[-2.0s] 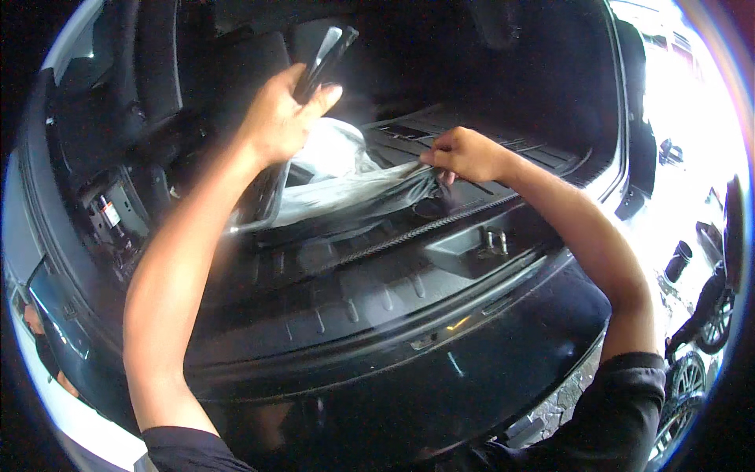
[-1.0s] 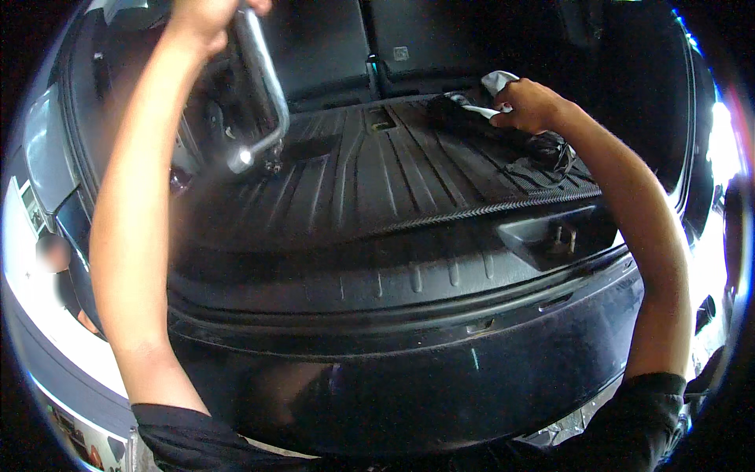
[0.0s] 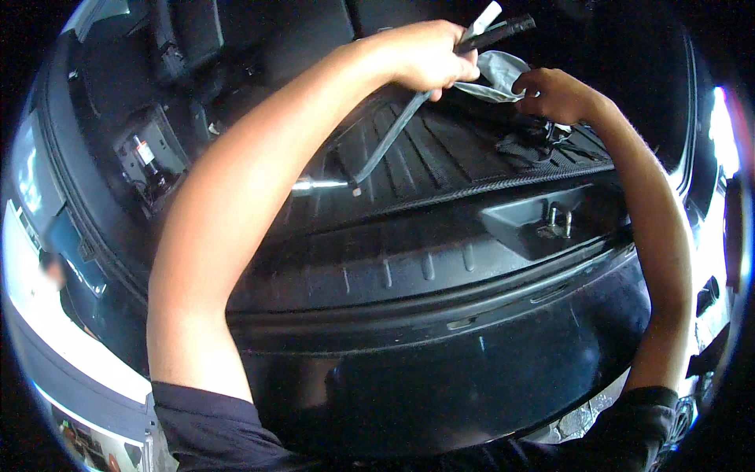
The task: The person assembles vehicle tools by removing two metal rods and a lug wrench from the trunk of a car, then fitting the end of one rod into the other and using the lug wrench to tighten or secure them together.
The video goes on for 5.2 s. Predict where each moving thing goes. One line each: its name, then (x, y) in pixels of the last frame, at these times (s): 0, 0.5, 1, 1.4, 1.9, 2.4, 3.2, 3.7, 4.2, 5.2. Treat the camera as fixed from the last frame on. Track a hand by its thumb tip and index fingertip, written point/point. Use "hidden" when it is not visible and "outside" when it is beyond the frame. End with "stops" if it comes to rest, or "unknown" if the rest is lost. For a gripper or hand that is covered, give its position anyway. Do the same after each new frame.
black and silver tool pouch: (507, 100) (503, 106) (498, 101) (482, 113) (465, 117) (468, 111) (442, 116) (453, 117) (428, 121) (473, 108)
silver L-shaped lug wrench: (413, 106) (439, 146) (369, 184) stops
straight black metal rod: hidden hidden hidden hidden hidden hidden hidden hidden (353, 173) (378, 176)
left hand: (480, 74)/(463, 72) (457, 174)/(434, 151) (469, 116)/(461, 98) (437, 148)/(437, 137) (479, 203)/(469, 174) (486, 183)/(463, 164) (470, 212)/(448, 181) (472, 200)/(456, 162) (285, 199)/(311, 156) (278, 183)/(281, 169)
right hand: (520, 107)/(519, 90) (525, 153)/(516, 127) (495, 133)/(519, 135) (516, 106)/(514, 101) (489, 134)/(499, 127) (488, 129)/(493, 125) (487, 135)/(483, 111) (495, 107)/(495, 97) (471, 169)/(470, 147) (496, 121)/(501, 97)

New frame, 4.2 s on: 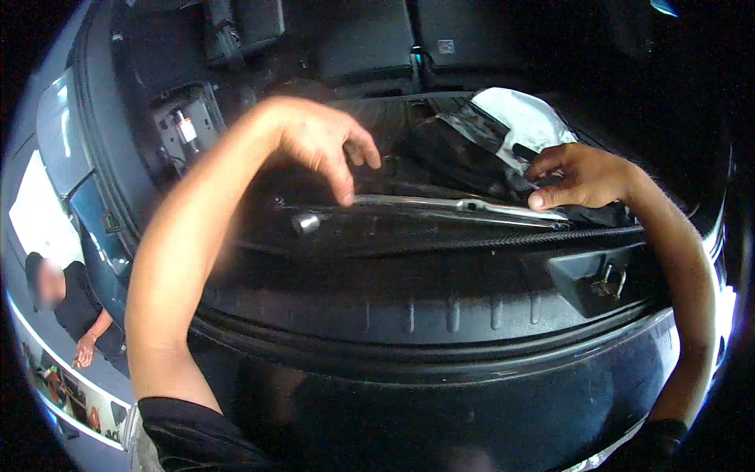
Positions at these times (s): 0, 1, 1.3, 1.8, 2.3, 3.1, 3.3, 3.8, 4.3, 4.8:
black and silver tool pouch: (498, 147) (538, 140) (528, 141) stops
silver L-shaped lug wrench: (425, 203) (425, 203) (425, 203) (425, 203) (425, 203) (425, 203) (425, 203) (428, 200) (428, 99) (137, 393)
straight black metal rod: (413, 189) (433, 194) (445, 153) (436, 82) (486, 72) (424, 154) (424, 161) (471, 193) (421, 50) hidden
straight black metal rod: hidden hidden hidden hidden hidden (409, 145) (379, 137) (273, 26) hidden hidden
black metal rod with hooked end: hidden hidden hidden hidden hidden hidden (350, 140) (264, 44) hidden hidden
left hand: (339, 206)/(369, 162) (329, 184)/(333, 169) (337, 126)/(337, 111) (338, 68)/(313, 39) (384, 199)/(371, 185) (357, 179)/(339, 180) (337, 160)/(324, 154) (285, 51)/(277, 55) unknown
right hand: (534, 205)/(532, 180) (560, 156)/(566, 132) (549, 126)/(556, 104) (528, 140)/(541, 152) (542, 111)/(549, 115) (525, 181)/(535, 179) (521, 192)/(530, 188) (522, 218)/(528, 204) (543, 99)/(549, 82) unknown

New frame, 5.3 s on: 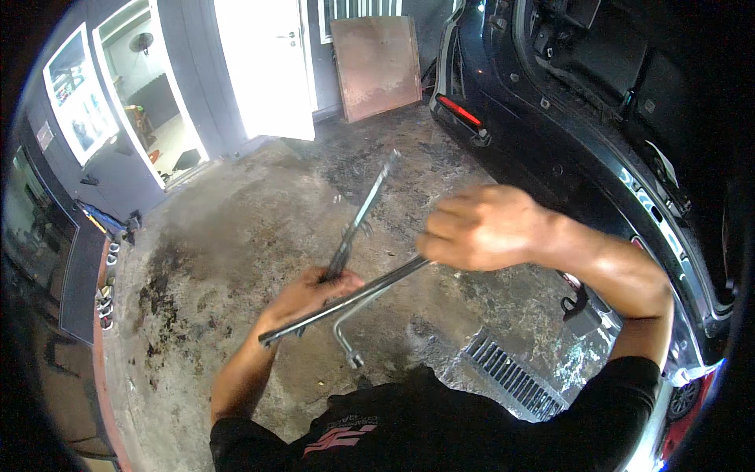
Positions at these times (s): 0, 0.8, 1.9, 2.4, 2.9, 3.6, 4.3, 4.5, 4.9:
silver L-shaped lug wrench: (377, 294) (346, 320) (259, 356) (275, 357) (297, 366) (271, 335) (295, 303) (289, 301) (297, 302)
straight black metal rod: (372, 287) (455, 165) (334, 224) (323, 249) (312, 190) (310, 178) (292, 221) (295, 224) (299, 219)
straight black metal rod: (348, 242) (332, 305) (246, 338) (263, 346) (283, 347) (247, 320) (270, 295) stops
black metal rod with hooked end: (334, 271) (329, 330) (246, 361) (262, 365) (280, 373) (257, 350) (282, 319) stops
left hand: (351, 280)/(358, 284) (344, 321)/(350, 324) (259, 356)/(264, 360) (274, 359)/(276, 360) (294, 372)/(300, 372) (286, 349)/(281, 344) (298, 308)/(298, 325) (297, 309)/(299, 313) (302, 310)/(301, 312)
right hand: (448, 248)/(451, 237) (459, 167)/(430, 174) (338, 238)/(336, 229) (311, 236)/(315, 237) (300, 188)/(303, 184) (295, 202)/(299, 193) (288, 252)/(286, 240) (290, 252)/(287, 241) (295, 249)/(291, 237)

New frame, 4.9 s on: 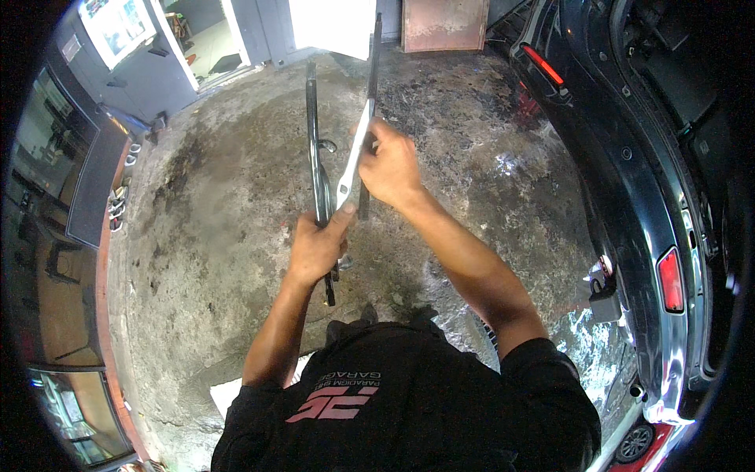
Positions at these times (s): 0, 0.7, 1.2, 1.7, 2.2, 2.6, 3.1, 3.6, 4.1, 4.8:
silver L-shaped lug wrench: (340, 205) (339, 204) (343, 205) (347, 211) (365, 253) (370, 253) (397, 262) (400, 267) (396, 267) (398, 261)
straight black metal rod: (372, 112) (380, 119) (384, 120) (421, 102) (472, 40) (473, 40) (486, 49) (497, 51) (501, 55) (493, 55)
straight black metal rod: (316, 189) (318, 198) (321, 196) (328, 205) (360, 225) (366, 227) (399, 237) (405, 240) (404, 237) (404, 233)
black metal rod with hooked end: (324, 218) (330, 221) (333, 220) (333, 229) (347, 258) (351, 263) (378, 272) (381, 277) (378, 273) (380, 267)
left hand: (351, 213)/(347, 216) (355, 215)/(355, 213) (357, 214)/(357, 212) (347, 215)/(354, 228) (360, 258)/(362, 262) (348, 259)/(364, 263) (387, 279)/(392, 276) (388, 284)/(394, 284) (385, 279)/(392, 285) (392, 274)/(391, 279)
right hand: (359, 144)/(357, 130) (364, 145)/(365, 131) (368, 147)/(369, 132) (402, 119)/(405, 110) (452, 32)/(454, 27) (453, 33)/(454, 30) (468, 44)/(469, 39) (486, 46)/(486, 37) (491, 50)/(488, 39) (476, 66)/(475, 57)

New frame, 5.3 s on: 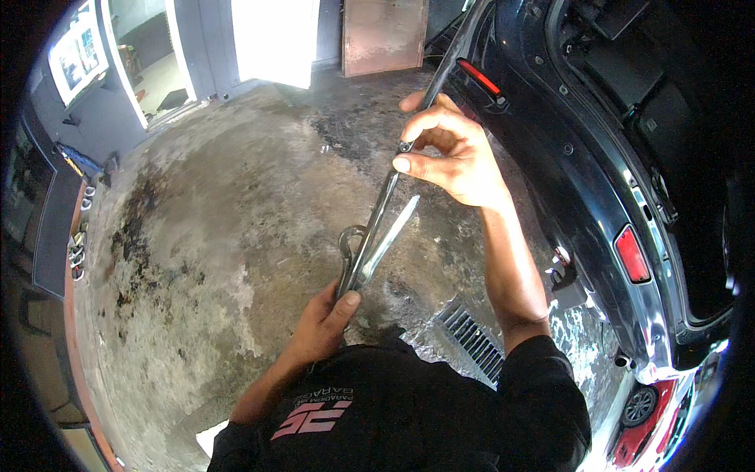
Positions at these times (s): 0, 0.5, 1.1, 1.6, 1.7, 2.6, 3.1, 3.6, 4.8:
silver L-shaped lug wrench: (359, 283) (354, 285) (348, 287) (345, 276) (346, 274) (341, 273) (335, 274) (327, 246) (352, 212)
straight black metal rod: (446, 66) (429, 59) (412, 60) (399, 47) (395, 48) (387, 44) (364, 47) (313, 50) (241, 91)
straight black metal rod: (362, 248) (357, 253) (348, 256) (343, 247) (343, 245) (336, 244) (328, 245) (314, 243) (274, 241)
black metal rod with hooked end: (342, 286) (338, 290) (331, 292) (326, 283) (325, 282) (321, 280) (319, 280) (308, 273) (263, 237)
left hand: (357, 292)/(360, 296) (352, 297)/(354, 301) (344, 298)/(348, 301) (341, 288)/(345, 292) (341, 287)/(346, 290) (338, 286)/(341, 287) (338, 284)/(339, 280) (328, 271)/(329, 262) (277, 215)/(277, 214)
right hand: (397, 170)/(404, 138) (384, 171)/(384, 138) (387, 126)/(375, 99) (369, 164)/(356, 135) (364, 164)/(354, 132) (359, 160)/(351, 136) (354, 157)/(352, 94) (317, 234)/(312, 238) (319, 206)/(317, 205)

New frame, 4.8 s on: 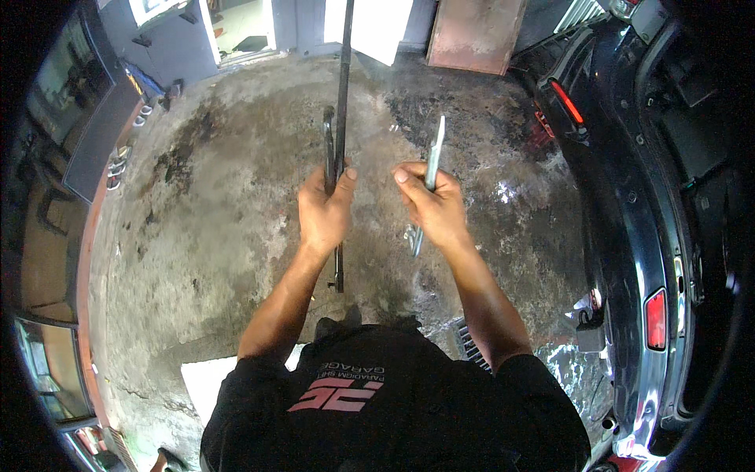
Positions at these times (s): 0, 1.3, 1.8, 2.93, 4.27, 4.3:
silver L-shaped lug wrench: (428, 189) (396, 205) (398, 218) (415, 235) (422, 229) (424, 229)
straight black metal rod: (340, 195) (378, 209) (381, 200) (398, 237) (407, 266) (408, 265)
black metal rod with hooked end: (330, 189) (296, 195) (295, 165) (272, 122) (351, 84) (351, 81)
left hand: (352, 170)/(350, 170) (266, 179)/(294, 182) (305, 165)/(302, 152) (309, 130)/(291, 98) (391, 153)/(381, 122) (393, 154)/(383, 122)
right hand: (399, 173)/(395, 172) (377, 181)/(371, 190) (400, 182)/(371, 193) (369, 233)/(371, 218) (402, 216)/(385, 188) (404, 217)/(386, 188)

